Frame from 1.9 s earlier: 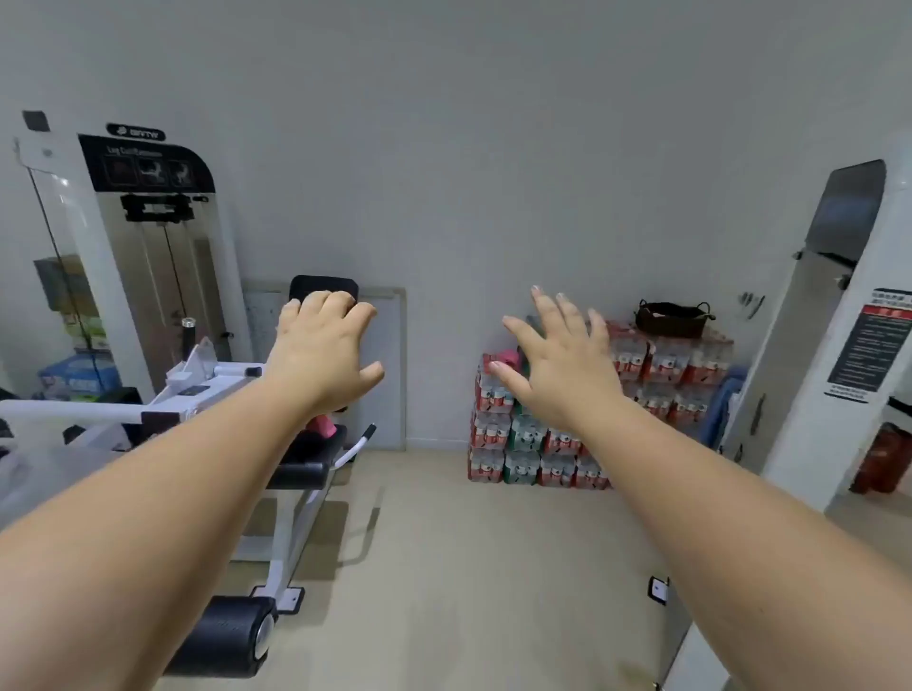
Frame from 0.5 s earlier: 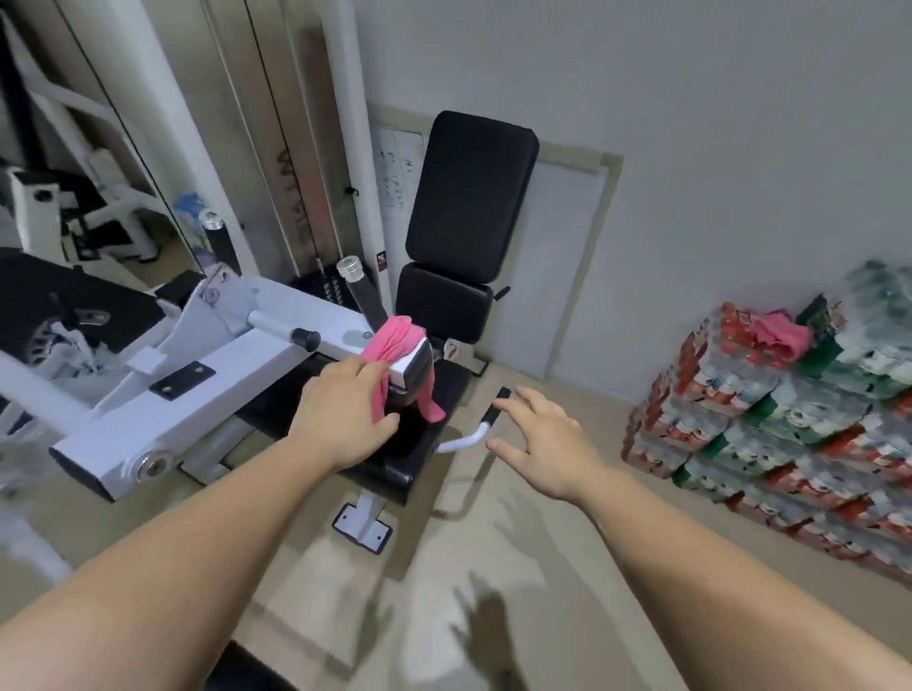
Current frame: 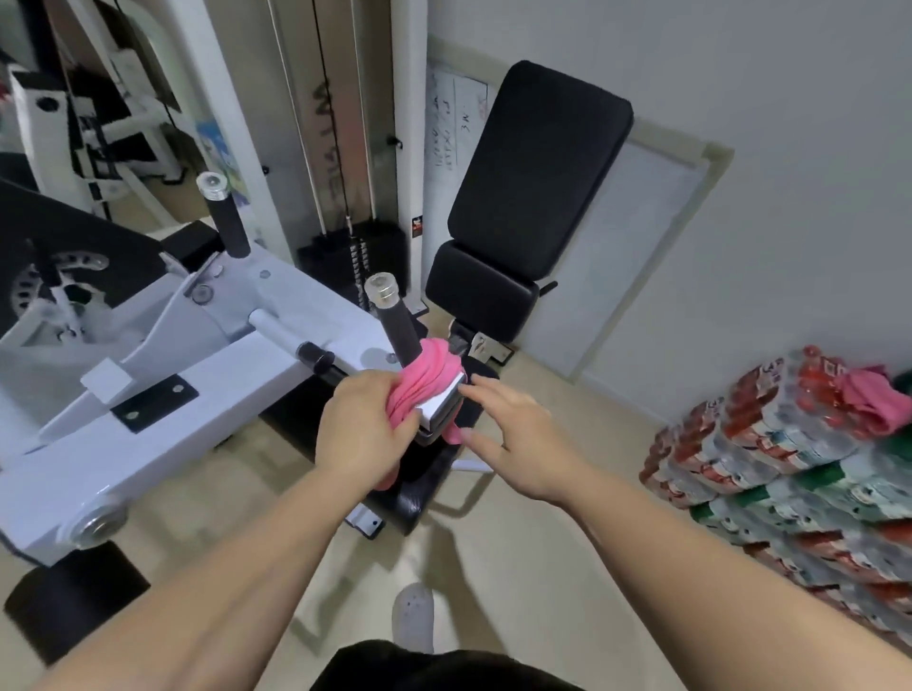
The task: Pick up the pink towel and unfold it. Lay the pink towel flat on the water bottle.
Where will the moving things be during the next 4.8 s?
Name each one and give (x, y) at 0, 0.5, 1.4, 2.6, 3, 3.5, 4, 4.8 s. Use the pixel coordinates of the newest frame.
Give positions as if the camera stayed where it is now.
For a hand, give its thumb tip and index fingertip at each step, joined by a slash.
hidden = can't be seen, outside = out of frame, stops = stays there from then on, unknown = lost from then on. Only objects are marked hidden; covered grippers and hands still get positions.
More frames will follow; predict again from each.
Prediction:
pink towel: (423, 379) (421, 406) (546, 467) (879, 597) outside outside outside outside
left hand: (415, 412)/(406, 391) (402, 388)/(410, 388) (547, 372)/(562, 384) outside outside outside outside outside
right hand: (463, 429)/(461, 384) (440, 370)/(428, 346) (620, 436)/(628, 433) outside outside outside outside outside

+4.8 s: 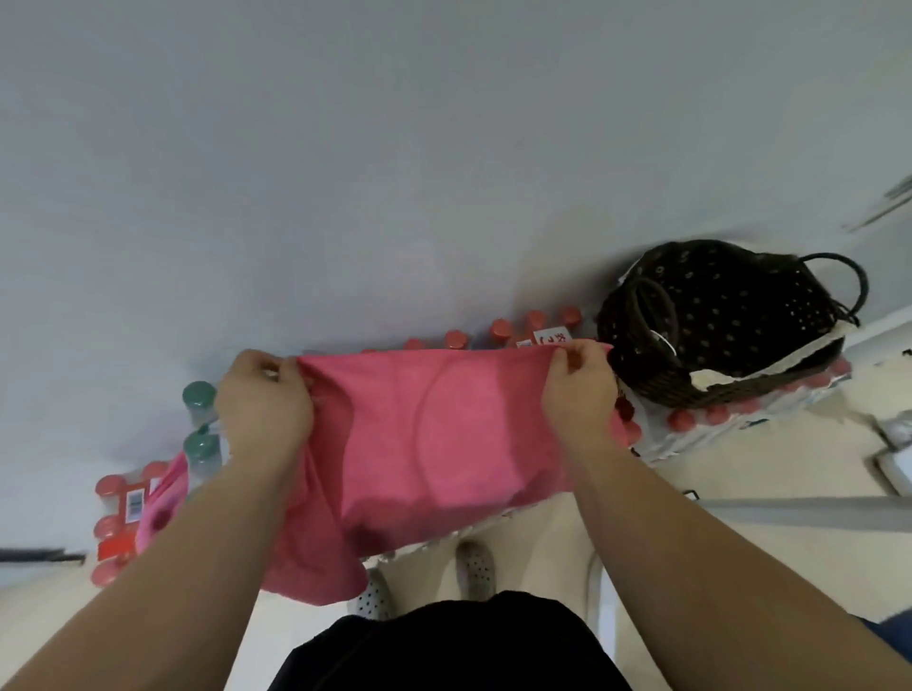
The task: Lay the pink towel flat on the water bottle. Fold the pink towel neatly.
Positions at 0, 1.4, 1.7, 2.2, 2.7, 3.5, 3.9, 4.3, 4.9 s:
pink towel: (442, 445) (468, 413) (458, 417) (388, 441) (369, 438) (363, 442) (359, 442) (360, 449) (338, 450)
left hand: (282, 355)/(287, 369) (304, 482)/(262, 470) (225, 455)/(240, 462) (155, 421)/(170, 439) (195, 426)/(197, 443) (202, 465)/(187, 464) (188, 500)/(196, 480) (201, 519)/(179, 510) (138, 594)/(115, 604)
right hand: (564, 349)/(555, 347) (436, 426)/(430, 366) (434, 426)/(431, 365) (420, 430)/(423, 364) (187, 424)/(176, 417) (200, 391)/(192, 381) (153, 442)/(133, 450) (169, 416)/(174, 441) (102, 405)/(139, 376)

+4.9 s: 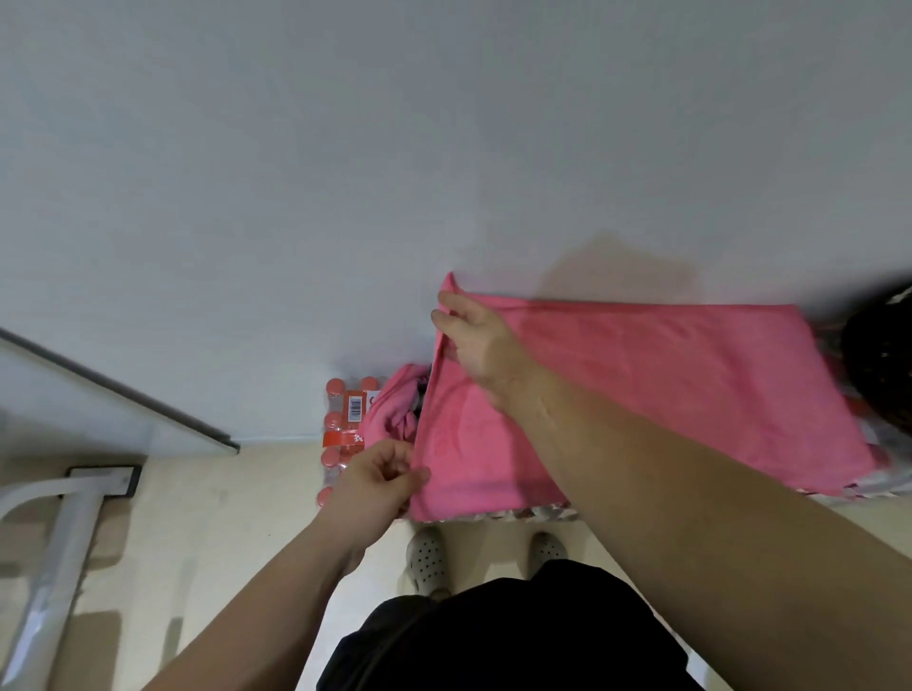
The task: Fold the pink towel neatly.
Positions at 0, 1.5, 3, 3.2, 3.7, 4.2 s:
pink towel: (627, 396) (760, 385) (771, 400) (763, 402) (663, 399) (526, 399)
left hand: (425, 475)/(415, 477) (833, 453)/(846, 441) (713, 515)/(695, 510) (687, 516)/(683, 512) (572, 514)/(554, 523) (422, 523)/(407, 529)
right hand: (431, 313)/(440, 296) (810, 337)/(787, 284) (669, 363)/(662, 336) (660, 353)/(653, 322) (548, 357)/(554, 299) (411, 379)/(417, 313)

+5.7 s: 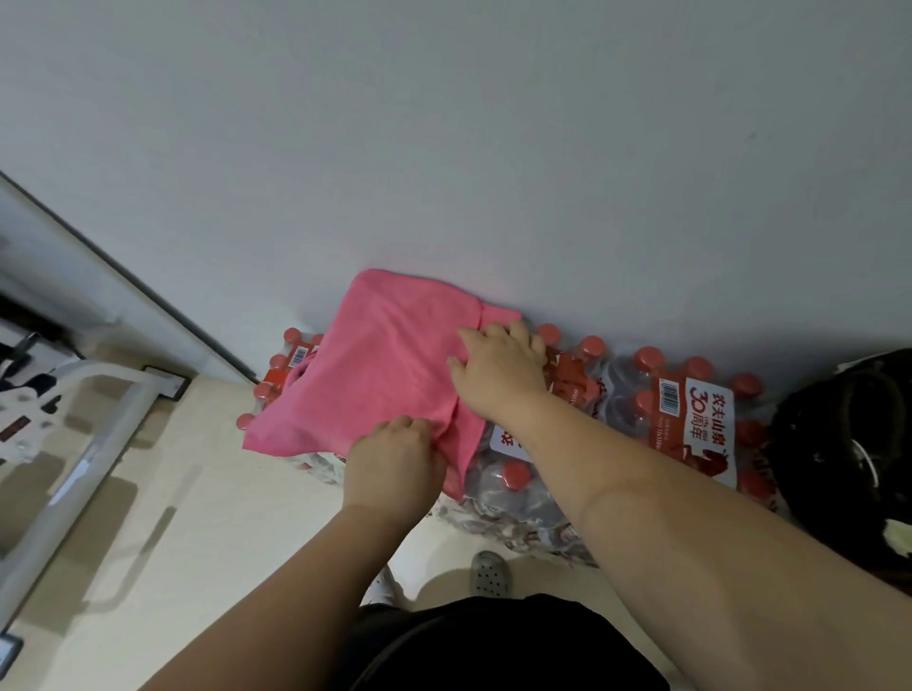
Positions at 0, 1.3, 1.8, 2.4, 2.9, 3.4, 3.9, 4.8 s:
pink towel: (399, 373) (394, 380) (392, 391) (396, 408) (375, 409) (378, 457) (455, 523) (488, 534)
left hand: (430, 448)/(426, 450) (388, 397)/(379, 359) (364, 447)/(348, 427) (354, 335)/(362, 323) (323, 334)/(334, 334) (316, 396)/(292, 386) (346, 429)/(379, 439) (343, 425)/(334, 419)
right hand: (453, 353)/(463, 332) (447, 351)/(467, 312) (452, 397)/(473, 346) (474, 359)/(486, 352) (495, 370)/(491, 369) (513, 487)/(505, 488) (586, 552)/(591, 551) (664, 519)/(682, 547)

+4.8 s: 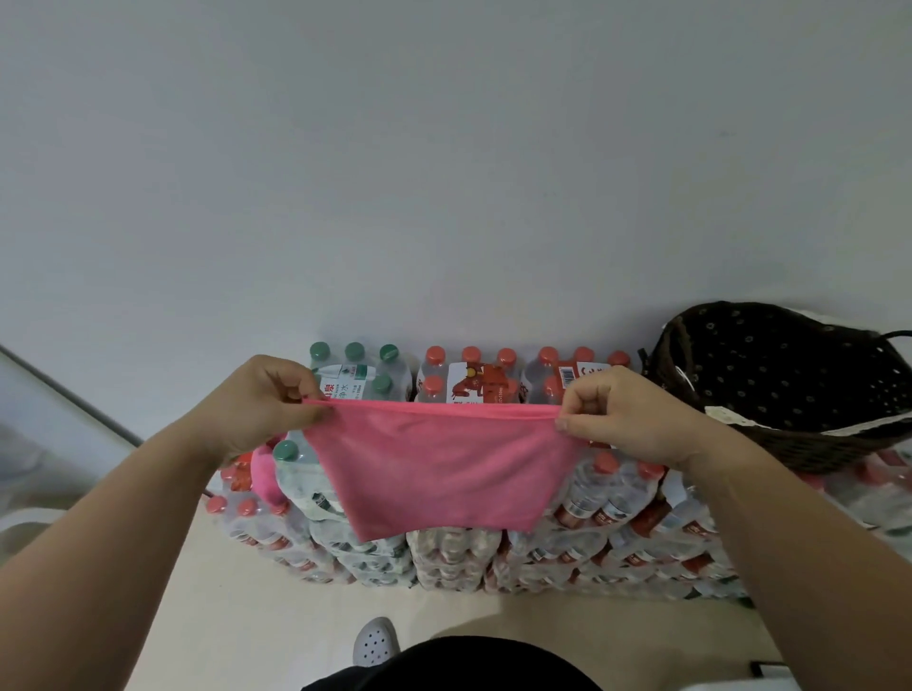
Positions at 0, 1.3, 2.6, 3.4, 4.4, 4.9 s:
pink towel: (445, 463) (389, 443) (398, 392) (402, 400) (390, 397) (388, 381)
left hand: (327, 410)/(318, 416) (300, 390)/(311, 392) (314, 417)/(322, 409) (375, 400)/(355, 363) (335, 388)/(333, 364) (328, 379)/(334, 322)
right hand: (555, 421)/(567, 433) (490, 390)/(478, 396) (483, 391)/(485, 392) (412, 383)/(441, 347) (369, 391)/(405, 358) (388, 369)/(426, 343)

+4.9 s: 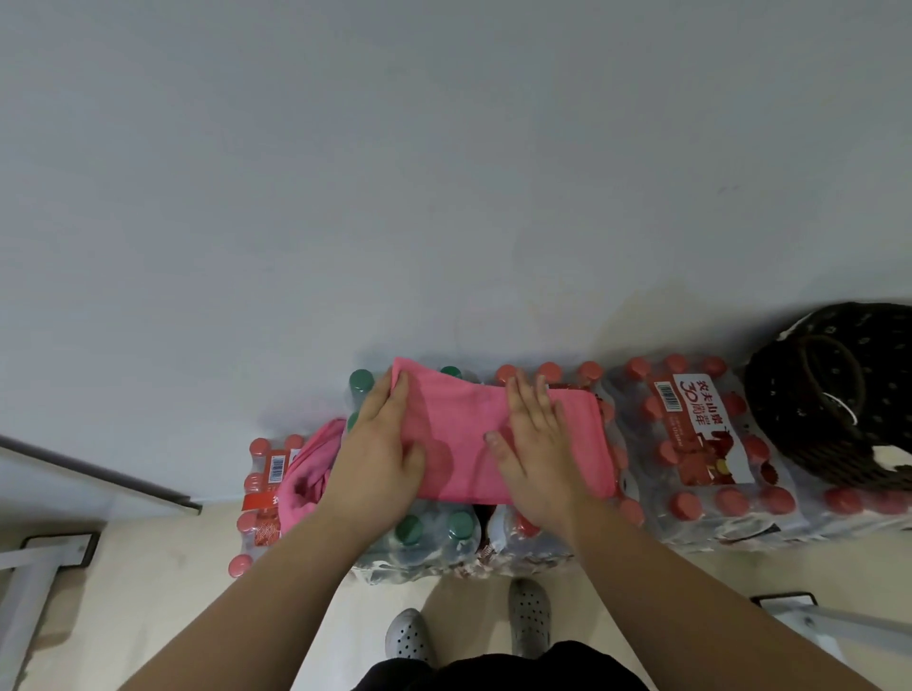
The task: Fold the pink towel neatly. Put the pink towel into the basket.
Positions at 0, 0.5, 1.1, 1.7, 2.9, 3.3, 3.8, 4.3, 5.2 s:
pink towel: (487, 439) (552, 432) (567, 441) (565, 440) (530, 432) (558, 428) (589, 427) (589, 430) (570, 435)
left hand: (409, 443)/(405, 365) (585, 450)/(586, 368) (596, 450)/(557, 384) (595, 472)/(544, 390) (501, 405)/(488, 399) (540, 414)/(542, 392) (594, 415)/(582, 390) (615, 448)/(590, 379) (590, 441)/(562, 379)
right hand: (492, 428)/(513, 374) (629, 402)/(597, 378) (591, 447)/(580, 397) (574, 445)/(569, 385) (538, 449)/(550, 393) (572, 441)/(580, 382) (619, 407)/(587, 377) (607, 452)/(596, 390) (595, 450)/(582, 398)

